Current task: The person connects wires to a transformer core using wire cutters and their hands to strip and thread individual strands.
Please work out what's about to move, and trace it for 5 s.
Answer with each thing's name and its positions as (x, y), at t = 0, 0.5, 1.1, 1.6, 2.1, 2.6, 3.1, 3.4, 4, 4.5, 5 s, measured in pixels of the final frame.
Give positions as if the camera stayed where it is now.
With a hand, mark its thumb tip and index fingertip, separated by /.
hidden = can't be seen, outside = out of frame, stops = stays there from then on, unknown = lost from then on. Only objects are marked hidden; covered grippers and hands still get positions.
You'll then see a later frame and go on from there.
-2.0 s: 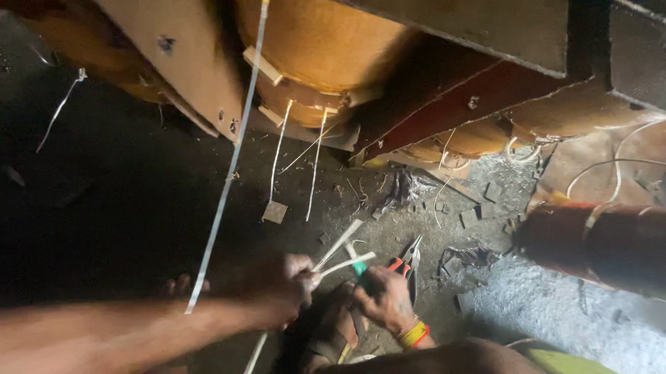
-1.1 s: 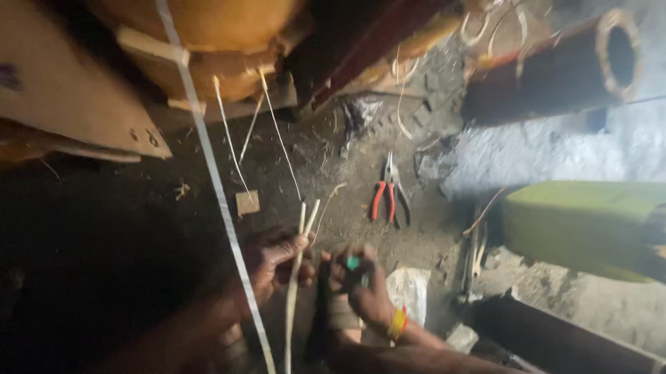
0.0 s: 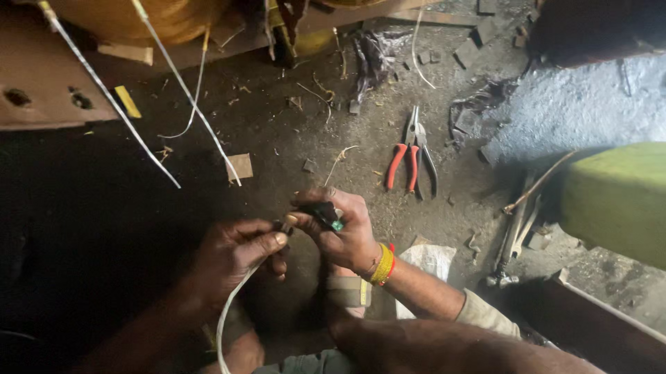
green-handled wire cutters: (331, 219) (329, 210) (334, 190) (341, 179) (350, 165) (350, 175) (320, 237) (311, 247) (291, 239) (298, 253) (297, 269)
pair of long white insulating sleeves: (245, 280) (246, 281) (251, 274) (265, 264) (258, 257) (247, 272) (236, 269) (234, 279) (238, 280) (240, 286) (235, 298)
left hand: (280, 239)/(289, 242) (280, 239)/(293, 240) (274, 240)/(289, 236) (266, 253)/(282, 261) (271, 234)/(283, 239) (276, 250)/(280, 252) (254, 241)/(261, 241) (251, 242)/(256, 236) (248, 240)/(251, 234) (239, 261)/(242, 229) (243, 286)/(272, 254)
right hand: (289, 222)/(296, 200) (289, 214)/(297, 203) (298, 190)/(300, 191) (305, 180)/(310, 183) (321, 162)/(327, 155) (320, 172)/(326, 163) (322, 267)/(305, 223) (323, 268)/(330, 254) (289, 270)/(302, 253) (307, 273)/(317, 262) (307, 291)/(319, 276)

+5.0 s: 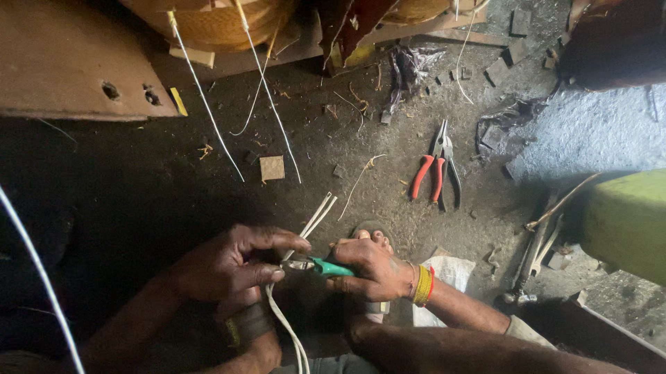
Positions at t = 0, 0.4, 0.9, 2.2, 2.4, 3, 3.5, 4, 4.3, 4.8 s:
green-handled wire cutters: (325, 267) (328, 265) (327, 264) (346, 274) (346, 281) (339, 276) (333, 270) (338, 280) (340, 277) (347, 267)
pair of long white insulating sleeves: (270, 290) (275, 288) (278, 290) (297, 306) (299, 310) (283, 308) (281, 310) (291, 316) (296, 309) (296, 311)
left hand: (277, 279)/(304, 250) (282, 275)/(306, 246) (290, 284)/(314, 249) (307, 296)/(335, 267) (307, 302)/(336, 272) (301, 282)/(318, 246) (296, 269)/(314, 237) (303, 297)/(326, 257) (306, 292)/(324, 249) (298, 283)/(299, 222)
right hand: (334, 288)/(345, 275) (332, 287)/(341, 273) (330, 288)/(340, 273) (343, 298)/(346, 267) (339, 302)/(330, 277) (360, 302)/(323, 251) (339, 290)/(320, 252) (330, 303)/(329, 283) (335, 300)/(335, 284) (369, 288)/(352, 246)

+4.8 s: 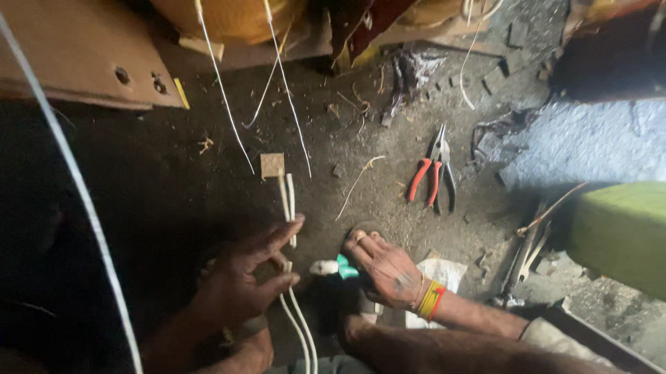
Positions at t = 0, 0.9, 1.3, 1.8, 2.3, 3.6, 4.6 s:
green-handled wire cutters: (344, 267) (367, 247) stops
short white sleeve piece: (291, 208) (285, 242) (303, 240) (325, 243) (334, 242) (334, 181) (321, 143)
short white sleeve piece: (283, 199) (270, 204) (262, 164) (265, 196) (277, 195) (254, 95) (255, 95)
thin silver coil lead wire: (291, 104) (349, 100) (334, 115) (302, 120) (312, 121) (301, 57) (301, 175)
left hand: (296, 283)/(299, 222) (266, 176)/(308, 163) (298, 173)/(304, 153) (304, 205)/(309, 193) (315, 200)/(322, 200) (297, 88)/(305, 96) (290, 90)/(312, 96)
right hand: (365, 289)/(350, 246) (344, 131)/(338, 111) (352, 155)/(336, 134) (322, 164)/(313, 144) (328, 167)/(319, 149) (302, 39)/(295, 58) (338, 101)/(326, 104)

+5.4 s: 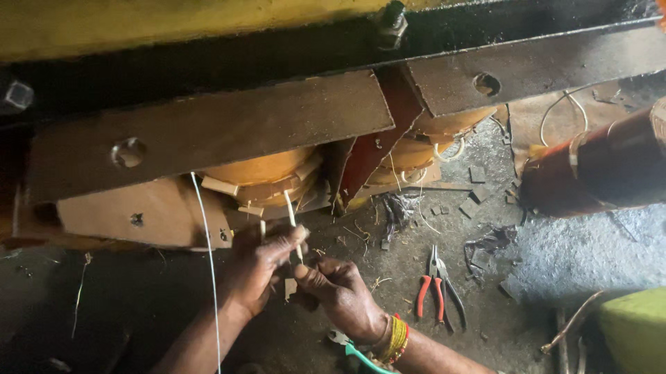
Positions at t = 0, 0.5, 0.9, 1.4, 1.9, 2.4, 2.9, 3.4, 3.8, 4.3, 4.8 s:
short white sleeve piece: (293, 221) (283, 207) (285, 203) (297, 201) stops
short white sleeve piece: (263, 231) (267, 225) (284, 225) (237, 301) (290, 327) (296, 331) (284, 328) (302, 277) (312, 272) (293, 256) (286, 244)
thin silver coil lead wire: (302, 260) (301, 252) (299, 245) (312, 238) (330, 229) stops
thin silver coil lead wire: hidden hidden hidden hidden (296, 242) (289, 236) (276, 236) (284, 222) (295, 228) (286, 216) (288, 284)
left hand: (300, 234)/(300, 242) (298, 223)/(312, 222) (293, 231)/(304, 220) (229, 267)/(246, 258) (286, 296)/(299, 286) (298, 308)/(305, 298) (283, 292)/(296, 283) (293, 243)/(300, 245) (300, 244)/(310, 244) (288, 227)/(301, 232) (281, 223)/(289, 223)
right hand: (300, 271)/(300, 293) (304, 272)/(307, 295) (315, 271)/(321, 270) (313, 239)/(291, 215) (310, 265)/(305, 265) (301, 275)/(300, 278) (290, 270)/(286, 275) (289, 192)/(287, 200) (301, 195)/(295, 202) (297, 200)/(290, 216) (304, 210)/(287, 218)

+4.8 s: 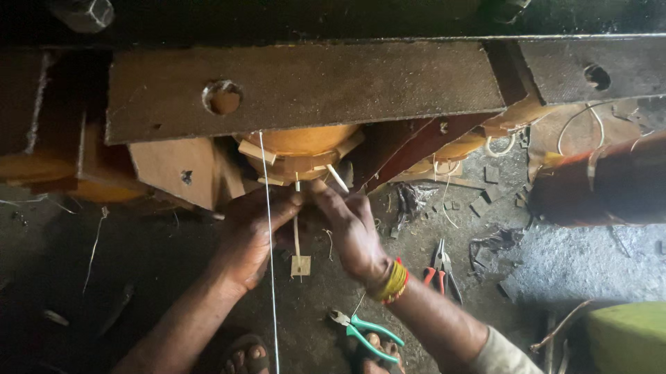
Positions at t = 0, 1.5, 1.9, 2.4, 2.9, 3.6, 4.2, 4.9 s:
short white sleeve piece: (338, 179) (338, 179) (338, 179) (338, 179) (300, 172) (299, 172) (304, 172) (309, 173)
short white sleeve piece: (297, 223) (285, 184) (264, 192) (250, 195) (272, 177) (264, 184) (267, 181) (270, 178)
thin silver coil lead wire: (378, 219) (378, 219) (378, 219) (347, 255) (315, 237) (295, 181) (301, 209) (303, 219)
thin silver coil lead wire: (300, 268) (291, 225) (271, 222) (258, 249) (265, 240) (280, 191) (311, 174) (316, 176)
left hand: (294, 201)/(301, 201) (300, 194)/(300, 188) (262, 179)/(273, 182) (255, 185)/(257, 192) (276, 186)/(281, 182) (275, 198)/(272, 191) (278, 190)/(277, 185) (277, 189)/(272, 179)
right hand: (321, 189)/(299, 196) (290, 249)/(292, 252) (292, 263)/(281, 244) (312, 207)/(319, 184) (294, 195)/(297, 190) (296, 197)/(288, 199) (308, 198)/(305, 188) (308, 212)/(293, 180)

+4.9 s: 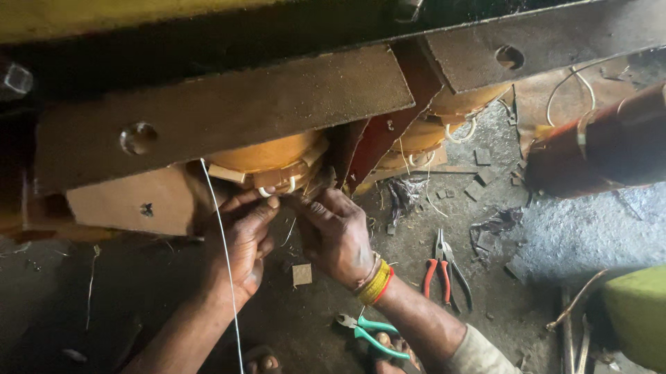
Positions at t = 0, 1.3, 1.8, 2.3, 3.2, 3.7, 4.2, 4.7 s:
short white sleeve piece: (292, 185) (319, 191) (319, 182) (298, 178) (307, 192) (311, 190) (314, 198) (315, 195)
short white sleeve piece: (265, 192) (289, 198) (304, 196) (285, 211) (291, 211) (291, 209) (293, 213) (293, 207)
thin silver coil lead wire: (290, 230) (300, 206) (324, 207) (296, 211) (292, 257) (296, 255) (303, 222) (306, 216)
thin silver coil lead wire: (308, 185) (326, 208) hidden hidden hidden hidden hidden hidden
left hand: (273, 203)/(267, 194) (276, 202)/(284, 196) (297, 209)/(307, 196) (273, 212)/(290, 206) (274, 213)/(291, 197) (280, 212)/(296, 195) (281, 211)/(303, 201) (278, 214)/(303, 200)
right hand: (305, 221)/(285, 192) (302, 215)/(291, 222) (340, 243)/(337, 223) (301, 214)/(304, 207) (308, 243)/(309, 243) (323, 219)/(301, 235) (309, 227)/(299, 231) (325, 214)/(306, 228)

